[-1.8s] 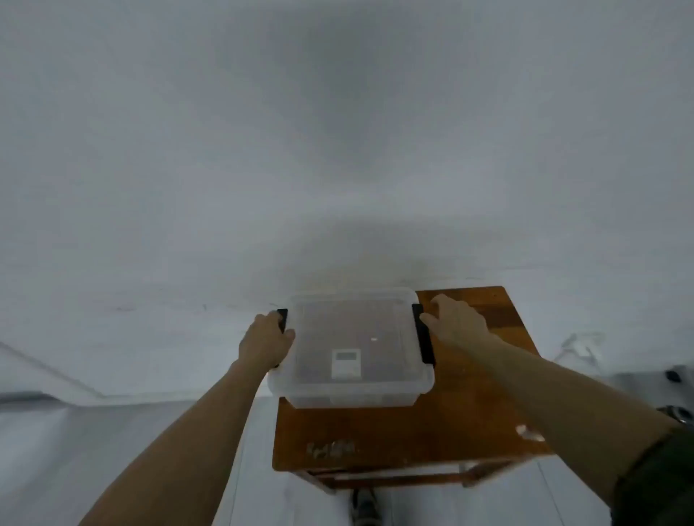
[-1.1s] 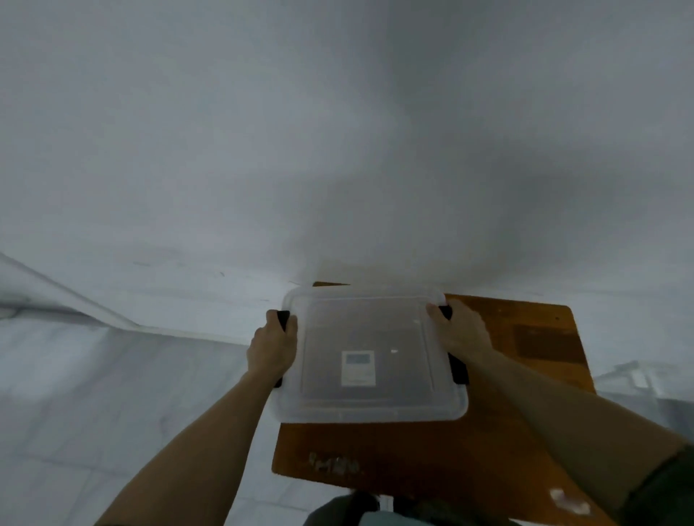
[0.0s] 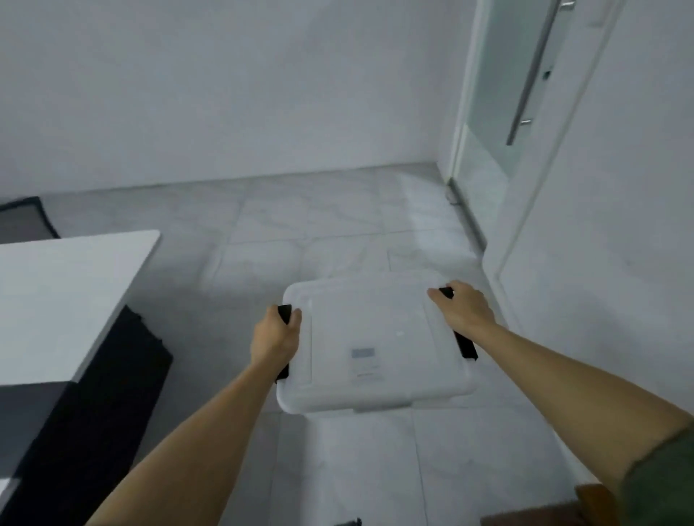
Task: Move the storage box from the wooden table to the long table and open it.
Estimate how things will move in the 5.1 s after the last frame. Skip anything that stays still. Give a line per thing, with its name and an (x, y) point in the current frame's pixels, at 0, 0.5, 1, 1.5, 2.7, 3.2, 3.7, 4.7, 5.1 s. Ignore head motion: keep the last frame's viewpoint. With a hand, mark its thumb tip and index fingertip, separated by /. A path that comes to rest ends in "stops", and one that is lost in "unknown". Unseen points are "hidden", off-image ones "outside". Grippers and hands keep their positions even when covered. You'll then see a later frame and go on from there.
clear plastic storage box with black latches: (375, 352) (227, 328) (88, 367) outside outside outside outside outside outside
clear plastic box lid: (375, 341) (221, 318) (80, 362) outside outside outside outside outside outside
white electronic hygrometer: (364, 363) (225, 343) (90, 385) outside outside stops
left hand: (295, 310)/(284, 320) (128, 329)/(124, 347) outside outside outside outside outside outside outside
right hand: (429, 288)/(442, 304) (242, 255)/(260, 263) (71, 295)/(97, 295) outside outside outside outside outside outside

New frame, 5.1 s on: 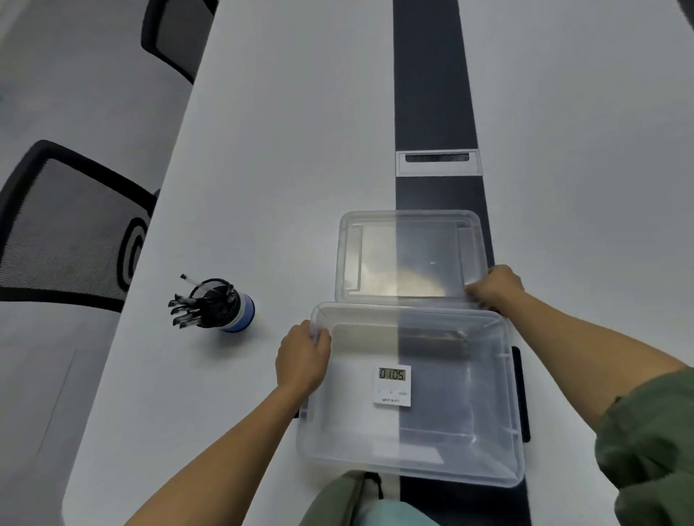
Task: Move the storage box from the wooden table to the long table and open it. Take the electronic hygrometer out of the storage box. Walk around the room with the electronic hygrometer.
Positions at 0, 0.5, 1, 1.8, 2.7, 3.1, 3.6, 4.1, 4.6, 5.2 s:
white electronic hygrometer: (393, 385) (393, 385) (393, 385) (391, 391) outside outside hidden hidden hidden outside
left hand: (319, 329)/(319, 345) (319, 327)/(317, 342) (328, 337)/(309, 320) (320, 372)/(301, 343) (614, 452)/(591, 422) outside outside unknown
right hand: (466, 291)/(484, 287) (474, 296)/(484, 290) (387, 373)/(392, 344) (392, 401)/(400, 377) outside outside unknown

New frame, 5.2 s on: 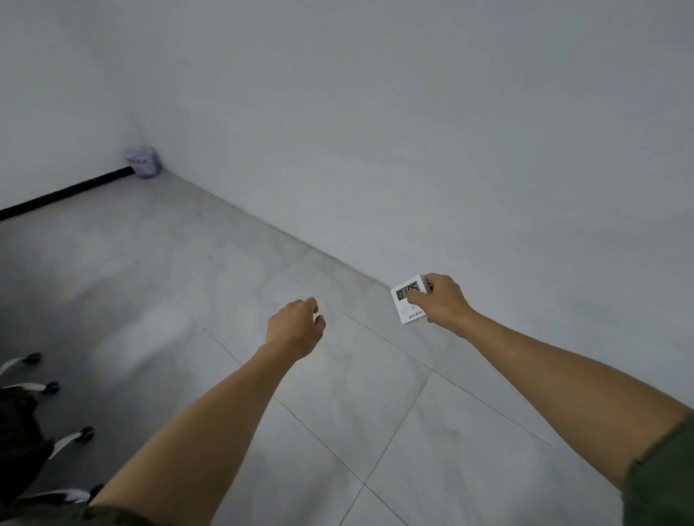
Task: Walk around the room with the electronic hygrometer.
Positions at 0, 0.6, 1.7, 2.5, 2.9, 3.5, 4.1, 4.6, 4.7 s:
white electronic hygrometer: (410, 299) (286, 201) (158, 138) (86, 117) (59, 119) outside outside outside outside
left hand: (319, 312)/(313, 307) (235, 215)/(229, 217) (118, 146)/(114, 149) (49, 125)/(46, 129) (25, 128)/(22, 132) outside outside outside outside
right hand: (411, 297)/(415, 297) (284, 197)/(290, 199) (154, 135)/(160, 137) (84, 114)/(89, 116) (56, 117)/(61, 118) outside outside outside outside

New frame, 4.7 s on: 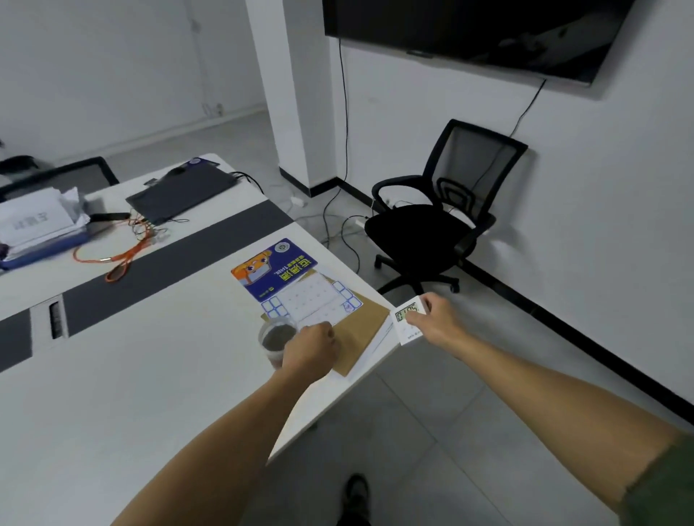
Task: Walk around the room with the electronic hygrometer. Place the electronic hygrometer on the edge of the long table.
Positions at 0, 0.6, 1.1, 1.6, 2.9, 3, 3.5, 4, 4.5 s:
white electronic hygrometer: (409, 320) (426, 226) (412, 185) (339, 174) (245, 164) (244, 164) (243, 161) (242, 173) (242, 192)
left hand: (336, 335)/(332, 336) (382, 229)/(377, 233) (389, 190)/(386, 195) (327, 174)/(326, 177) (243, 163)/(237, 170) (241, 162)/(234, 170) (244, 165)/(237, 163) (226, 176)/(231, 184) (233, 198)/(236, 199)
right hand: (407, 317)/(416, 315) (426, 221)/(428, 216) (412, 178)/(410, 179) (338, 170)/(332, 170) (251, 152)/(254, 168) (250, 150)/(252, 169) (250, 146)/(249, 171) (253, 172)/(239, 174) (240, 177)/(238, 186)

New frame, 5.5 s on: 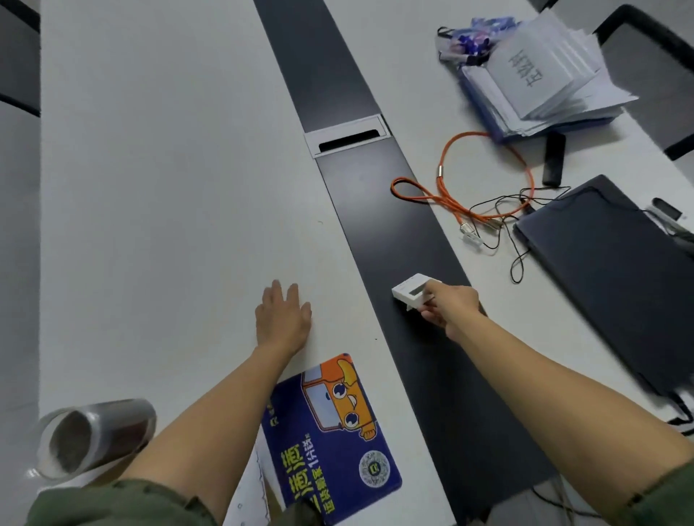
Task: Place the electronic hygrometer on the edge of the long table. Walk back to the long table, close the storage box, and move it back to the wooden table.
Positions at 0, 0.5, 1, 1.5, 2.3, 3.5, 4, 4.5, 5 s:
white electronic hygrometer: (415, 291) (415, 285) (374, 222) (358, 195) (353, 197) hidden hidden hidden hidden
left hand: (303, 300)/(291, 283) (314, 296)/(294, 270) (313, 296)/(293, 273) (313, 299)/(293, 274) (314, 299)/(293, 276) outside/(110, 471) unknown
right hand: (425, 294)/(427, 297) (399, 302)/(435, 269) (362, 231)/(387, 211) (344, 189)/(372, 187) (368, 182)/(366, 192) (304, 403)/(320, 371) unknown

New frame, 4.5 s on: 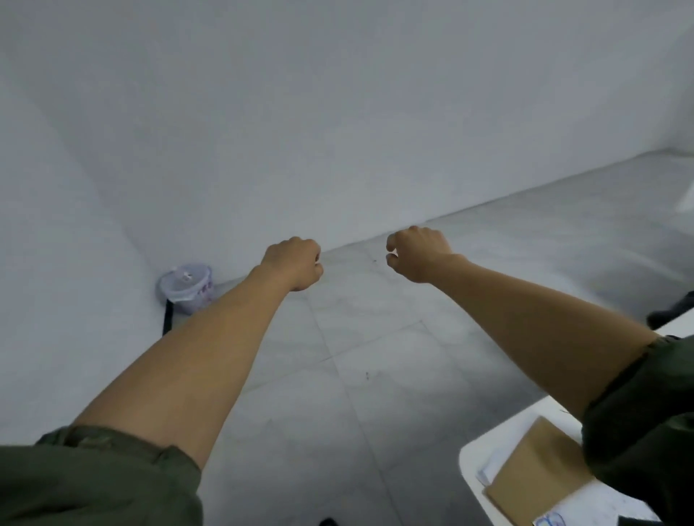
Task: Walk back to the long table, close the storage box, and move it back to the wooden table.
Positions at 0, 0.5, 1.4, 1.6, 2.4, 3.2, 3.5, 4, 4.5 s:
left hand: (319, 263)/(313, 258) (305, 188)/(303, 188) (396, 126)/(395, 126) (409, 110)/(409, 111) (490, 100)/(490, 102) (571, 87)/(571, 90) (607, 80)/(606, 82) (646, 74)/(645, 76) outside
right hand: (391, 251)/(395, 250) (352, 185)/(358, 187) (428, 127)/(432, 129) (440, 115)/(444, 117) (517, 103)/(521, 105) (595, 92)/(599, 95) (633, 85)/(637, 88) (673, 78)/(677, 80) outside

